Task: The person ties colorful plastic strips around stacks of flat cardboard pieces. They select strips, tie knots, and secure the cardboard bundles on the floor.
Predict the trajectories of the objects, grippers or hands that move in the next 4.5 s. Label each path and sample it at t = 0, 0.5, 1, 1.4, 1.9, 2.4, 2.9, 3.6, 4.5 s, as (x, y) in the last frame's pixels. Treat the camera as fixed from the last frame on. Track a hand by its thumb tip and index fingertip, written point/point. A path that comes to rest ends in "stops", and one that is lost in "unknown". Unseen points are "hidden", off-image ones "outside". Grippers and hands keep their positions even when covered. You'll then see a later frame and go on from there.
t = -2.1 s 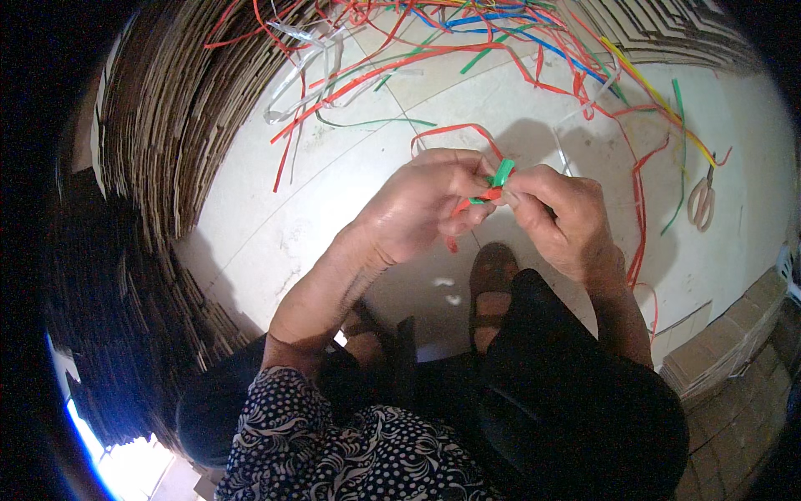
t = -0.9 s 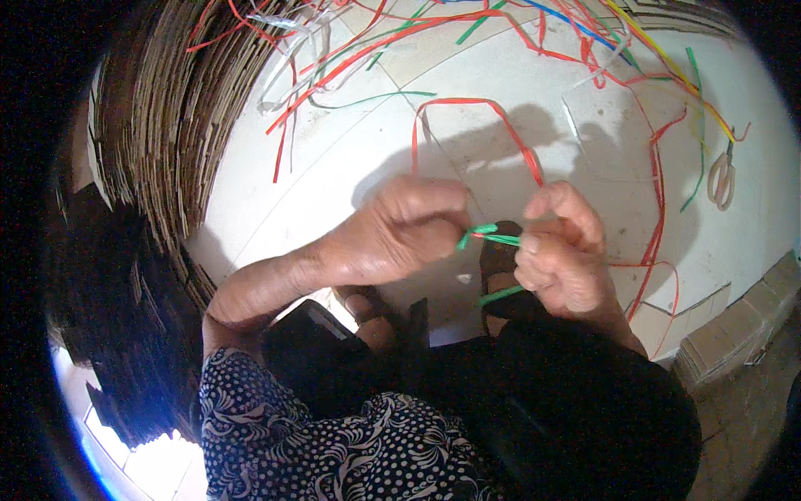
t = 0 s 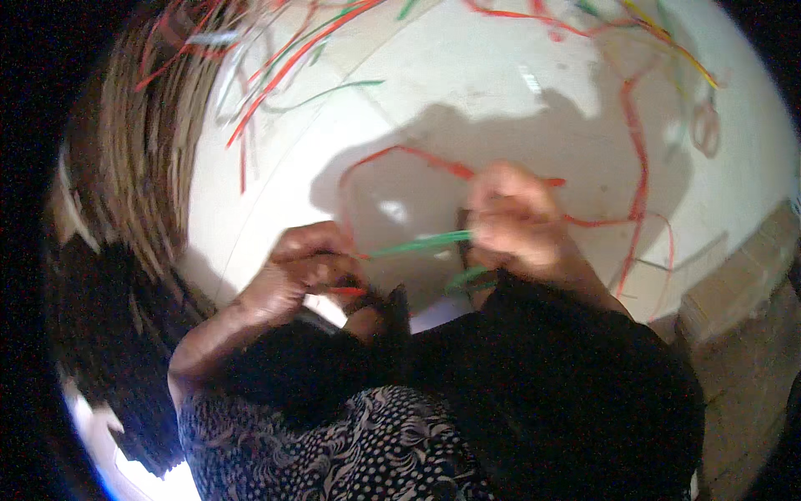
green plastic strip: (432, 242) (436, 213) (521, 250) (621, 254) (651, 248) (670, 261) (660, 232) (221, 258) (221, 258)
long knotted red plastic strip: (419, 153) (493, 173) (501, 180) (518, 177) (514, 163) (453, 77) (325, 64) (248, 71) (236, 86)
left hand: (341, 269)/(356, 259) (290, 137)/(287, 144) (353, 164)/(358, 163) (462, 98)/(463, 101) (470, 94)/(475, 96) outside (134, 79)/(146, 70) (121, 132)/(128, 125) (129, 163)/(136, 140)
right hand: (475, 225)/(469, 204) (575, 298)/(576, 292) (615, 324)/(615, 323) (648, 322)/(653, 317) (653, 304)/(659, 299) (688, 331)/(689, 330) (702, 252)/(697, 259) (650, 203)/(654, 185) (219, 115)/(230, 125)

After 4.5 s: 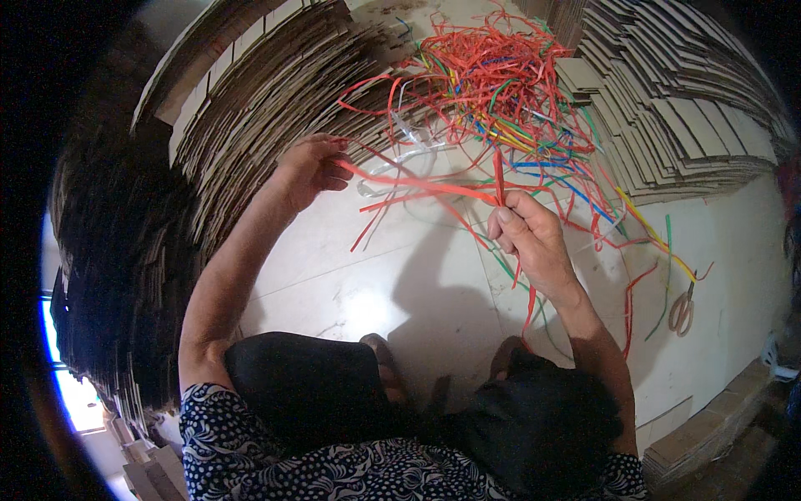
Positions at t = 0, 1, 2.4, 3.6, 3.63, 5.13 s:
long knotted red plastic strip: (482, 195) (458, 184) (467, 202) (494, 222) (494, 223) (495, 242)
left hand: (340, 148)/(349, 139) (442, 174)/(446, 184) (460, 199)/(467, 198) (477, 228)/(491, 215) (478, 230)/(489, 219) (482, 248)/(485, 245)
right hand: (502, 212)/(493, 218) (493, 190)/(467, 191) (468, 242)/(471, 226) (529, 224)/(524, 210) (529, 224)/(525, 209) (501, 251)/(500, 245)

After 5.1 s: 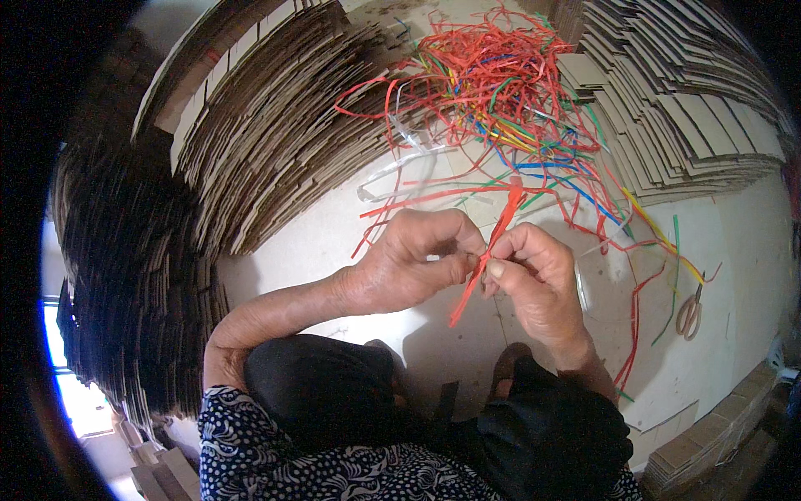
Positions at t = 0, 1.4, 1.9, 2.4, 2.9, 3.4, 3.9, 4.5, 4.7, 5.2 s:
long knotted red plastic strip: (486, 257) (480, 248) (481, 248) (478, 253) (481, 259) (478, 271) (472, 277) (472, 269) (471, 264) (474, 261)
left hand: (472, 264)/(475, 260) (473, 258)/(467, 254) (473, 259)/(471, 261) (468, 267)/(466, 265) (474, 270)/(466, 266) (460, 281)/(461, 273) (460, 290)/(461, 284) (458, 274)/(457, 272) (463, 269)/(460, 268) (466, 271)/(461, 269)
right hand: (491, 266)/(490, 261) (488, 262)/(492, 250) (490, 263)/(494, 251) (487, 272)/(487, 260) (486, 274)/(488, 258) (481, 284)/(486, 276) (476, 296)/(481, 291) (476, 284)/(481, 272) (473, 284)/(479, 271) (480, 282)/(489, 277)

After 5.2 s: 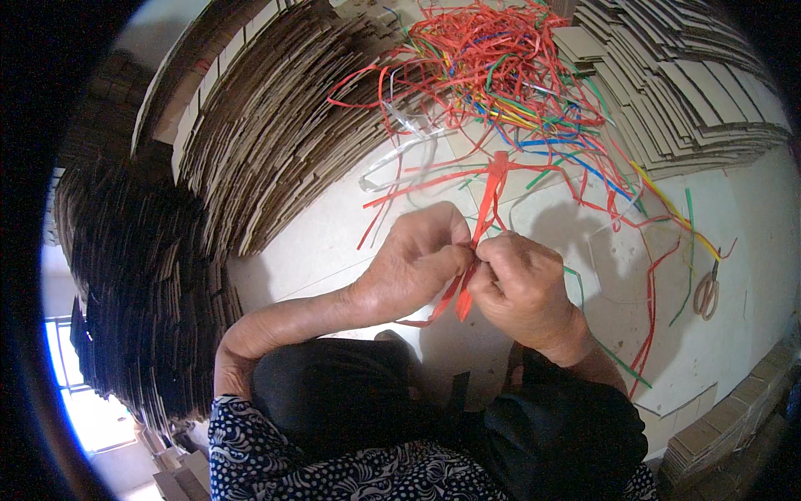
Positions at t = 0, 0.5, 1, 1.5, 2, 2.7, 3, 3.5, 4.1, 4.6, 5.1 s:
long knotted red plastic strip: (474, 244) (475, 250) (472, 236) (484, 245) (481, 242) (484, 236) (472, 253) (484, 245) (469, 245) (439, 265) (490, 299)
left hand: (466, 255)/(460, 253) (460, 255)/(459, 253) (466, 250)/(461, 247) (472, 250)/(469, 249) (477, 240)/(469, 239) (471, 232)/(467, 231) (464, 229)/(462, 232) (463, 239)/(457, 241) (444, 224)/(438, 224) (443, 254)/(445, 250) (405, 250)/(409, 252)
right hand: (482, 265)/(490, 260) (483, 267)/(487, 253) (480, 264)/(490, 262) (503, 259)/(502, 253) (493, 258)/(495, 246) (497, 248)/(496, 238) (481, 263)/(476, 258) (498, 265)/(501, 264) (560, 274)/(542, 263) (466, 255)/(461, 239) (530, 213)/(529, 225)

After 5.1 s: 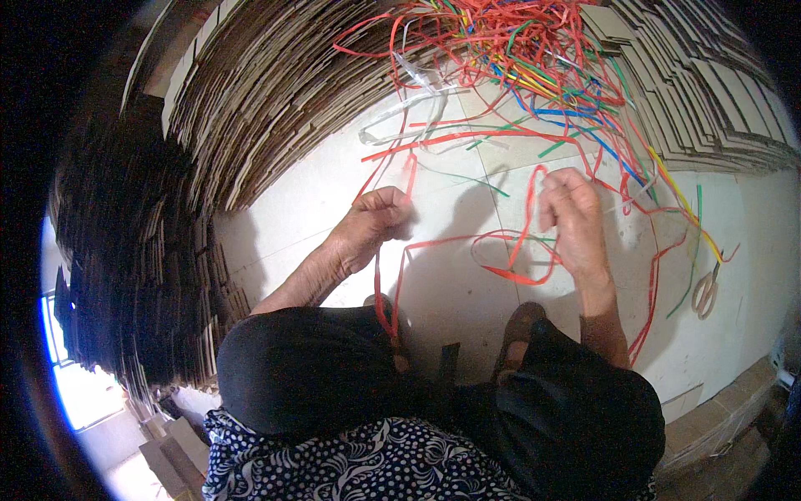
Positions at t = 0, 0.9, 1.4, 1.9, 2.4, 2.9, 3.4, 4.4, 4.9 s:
long knotted red plastic strip: (501, 269) (439, 233) (437, 227) (403, 222) (414, 232) (416, 247) (399, 234) (380, 279) (444, 226)
left hand: (410, 208)/(414, 211) (418, 227)/(428, 234) (430, 236)/(438, 245) (382, 202)/(388, 217) (405, 215)/(410, 225) (419, 257)/(435, 236) (402, 237)/(416, 258) (426, 340)/(429, 350) (409, 294)/(412, 296)
right hand: (552, 181)/(549, 194) (455, 231)/(453, 225) (444, 259)/(443, 254) (441, 254)/(444, 251) (431, 237)/(417, 244) (431, 252)/(429, 266) (439, 262)/(425, 254) (395, 286)/(396, 288) (468, 208)/(473, 214)

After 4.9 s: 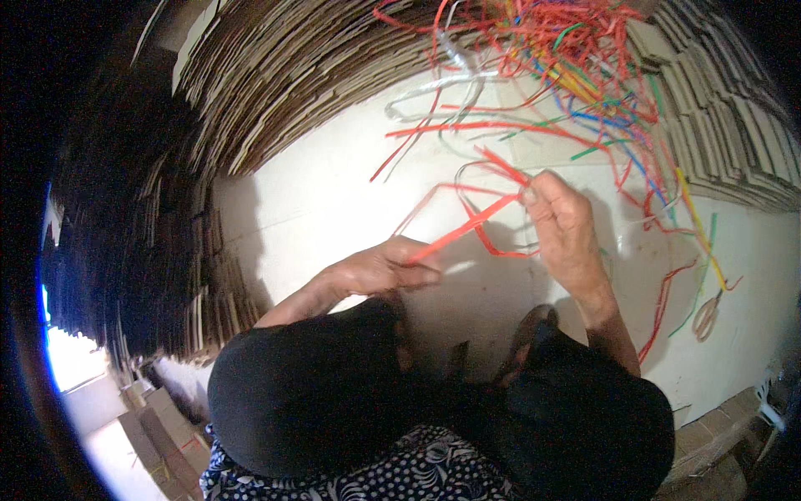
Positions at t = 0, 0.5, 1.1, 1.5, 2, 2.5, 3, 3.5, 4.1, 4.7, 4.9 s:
long knotted red plastic strip: (482, 217) (480, 191) (468, 224) (466, 223) (479, 233) (461, 231) (455, 228) (458, 236) (443, 221) (454, 252) (455, 253)
left hand: (433, 286)/(433, 288) (430, 187)/(462, 152) (468, 239)/(471, 235) (465, 235)/(472, 249) (466, 241)/(471, 248) (462, 233)/(468, 226) (446, 227)/(452, 227) (458, 241)/(457, 247) (435, 214)/(440, 220) (449, 255)/(460, 259) (454, 259)/(466, 263)
right hand: (514, 201)/(516, 207) (515, 206)/(514, 195) (485, 234)/(490, 229) (487, 233)/(489, 235) (488, 233)/(485, 241) (469, 242)/(458, 247) (463, 253)/(463, 262) (462, 250)/(466, 246) (469, 240)/(463, 250) (469, 246)/(466, 238) (467, 245)/(472, 245)

